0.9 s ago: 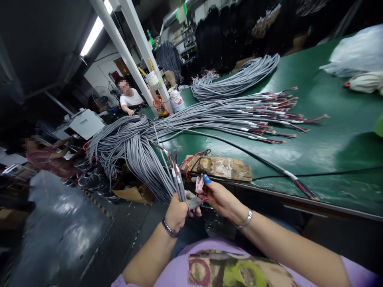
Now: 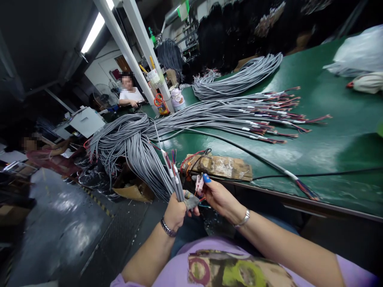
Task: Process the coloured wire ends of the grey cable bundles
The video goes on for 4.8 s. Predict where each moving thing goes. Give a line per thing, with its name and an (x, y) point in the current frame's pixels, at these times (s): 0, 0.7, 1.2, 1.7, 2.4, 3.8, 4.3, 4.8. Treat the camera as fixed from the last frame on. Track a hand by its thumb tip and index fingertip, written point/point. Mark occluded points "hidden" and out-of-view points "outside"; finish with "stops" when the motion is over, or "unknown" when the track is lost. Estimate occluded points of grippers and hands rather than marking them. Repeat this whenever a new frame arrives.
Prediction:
bunch of grey cables with coloured wire ends: (177, 185) (178, 187) (177, 184) (180, 183) (174, 186) (176, 193) (172, 187) (180, 181)
right hand: (204, 175)/(198, 182) (205, 176)/(197, 184) (202, 177)/(200, 184) (203, 177)/(199, 182) (203, 177)/(198, 184) (197, 198)/(201, 204) (209, 185)/(207, 194) (204, 175)/(199, 184)

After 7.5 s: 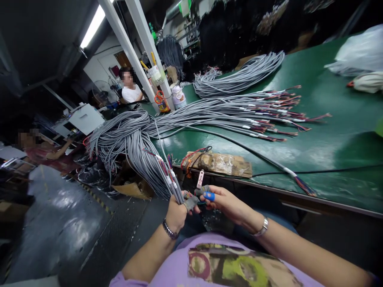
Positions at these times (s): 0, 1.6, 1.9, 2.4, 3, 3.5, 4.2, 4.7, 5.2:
bunch of grey cables with coloured wire ends: (175, 188) (180, 181) (180, 181) (180, 181) (180, 192) (180, 192) (172, 184) (179, 182) (176, 185)
left hand: (198, 196)/(196, 203) (202, 190)/(200, 195) (202, 190)/(200, 196) (202, 191)/(199, 196) (201, 200)/(198, 207) (199, 200)/(198, 206) (196, 193)/(194, 199) (201, 191)/(198, 197) (198, 193)/(196, 200)
right hand: (203, 195)/(201, 197) (205, 172)/(193, 181) (204, 172)/(194, 178) (204, 171)/(196, 178) (198, 198)/(201, 199) (196, 195)/(199, 199) (206, 176)/(203, 184) (204, 171)/(199, 180) (205, 172)/(197, 180)

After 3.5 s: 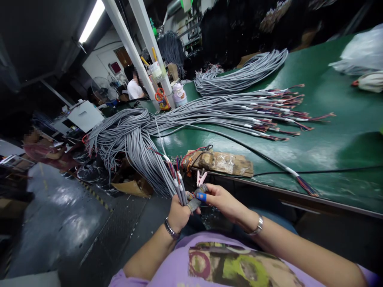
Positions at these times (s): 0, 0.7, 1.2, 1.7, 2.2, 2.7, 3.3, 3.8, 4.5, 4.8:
bunch of grey cables with coloured wire ends: (180, 191) (172, 182) (179, 180) (176, 184) (175, 184) (179, 186) (192, 193) (176, 187) stops
left hand: (200, 199)/(198, 205) (196, 192)/(195, 198) (202, 189)/(199, 196) (199, 192)/(197, 199) (197, 189)/(197, 196) (199, 191)/(199, 199) (209, 207)/(204, 210) (197, 193)/(197, 200) (201, 199)/(200, 205) (198, 196)/(198, 202)
right hand: (197, 194)/(200, 198) (207, 175)/(203, 183) (205, 170)/(199, 178) (206, 171)/(197, 178) (206, 173)/(201, 182) unknown

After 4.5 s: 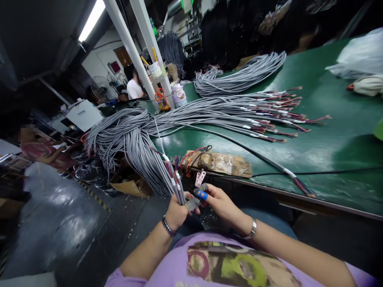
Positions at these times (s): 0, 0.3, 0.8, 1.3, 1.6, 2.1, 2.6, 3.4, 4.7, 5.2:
bunch of grey cables with coloured wire ends: (178, 191) (177, 189) (173, 182) (180, 181) (175, 186) (174, 181) (175, 181) (177, 188) (170, 190) (171, 189)
left hand: (199, 199)/(198, 205) (197, 197)/(196, 202) (196, 193)/(195, 199) (202, 191)/(199, 197) (198, 194)/(195, 200) (196, 188)/(194, 194) (197, 188)/(195, 195) (197, 198)/(196, 203) (192, 196)/(192, 199) (192, 194)/(192, 199)
right hand: (197, 193)/(199, 197) (197, 193)/(198, 197) (204, 173)/(197, 181) (203, 170)/(195, 178) (206, 171)/(199, 181) (206, 172)/(198, 182) (206, 172)/(198, 181) (203, 188)/(201, 194) (194, 194)/(200, 198) (195, 193)/(199, 195)

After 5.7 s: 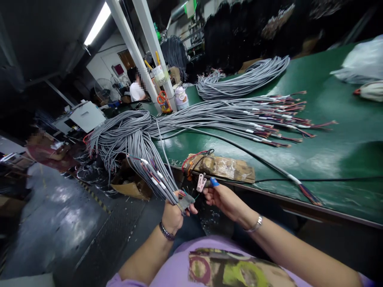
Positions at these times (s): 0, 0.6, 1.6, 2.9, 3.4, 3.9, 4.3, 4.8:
bunch of grey cables with coloured wire ends: (166, 190) (177, 183) (176, 189) (165, 194) (169, 192) (163, 194) (172, 200) (161, 210)
left hand: (191, 197)/(191, 201) (201, 196)/(198, 201) (198, 194)/(198, 199) (193, 201)/(194, 200) (198, 200)/(198, 199) (191, 209)/(189, 193) (197, 222)/(192, 194) (189, 229)/(182, 200)
right hand: (208, 180)/(205, 188) (205, 173)/(197, 180) (205, 175)/(199, 181) (206, 175)/(200, 183) (205, 174)/(200, 181) (213, 191)/(211, 195) (192, 220)/(185, 208) (179, 224)/(174, 215)

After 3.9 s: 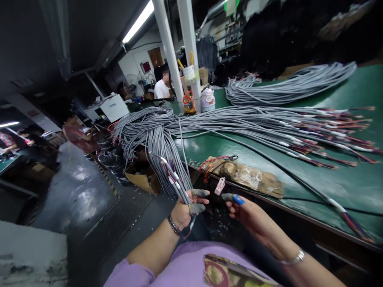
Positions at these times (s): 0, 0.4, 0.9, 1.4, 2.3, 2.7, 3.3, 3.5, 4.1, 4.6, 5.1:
bunch of grey cables with coloured wire ends: (179, 188) (188, 196) (176, 202) (138, 203) (181, 194) (184, 191) (190, 195) (195, 200) (207, 203) (186, 192) (194, 194)
left hand: (206, 208)/(206, 193) (211, 222)/(210, 194) (202, 226)/(199, 198) (163, 208)/(167, 206) (210, 206)/(215, 201) (210, 204)/(215, 206) (213, 205)/(214, 212) (216, 211)/(215, 219) (223, 219)/(215, 222) (211, 201)/(209, 208) (219, 207)/(215, 214)
right hand: (232, 197)/(228, 201) (208, 217)/(201, 205) (195, 218)/(189, 209) (235, 215)/(227, 207) (211, 212)/(208, 218) (211, 212)/(208, 222) (217, 210)/(215, 209) (213, 208)/(214, 207) (214, 205)/(215, 211) (215, 202)/(217, 208) (215, 197)/(215, 206)

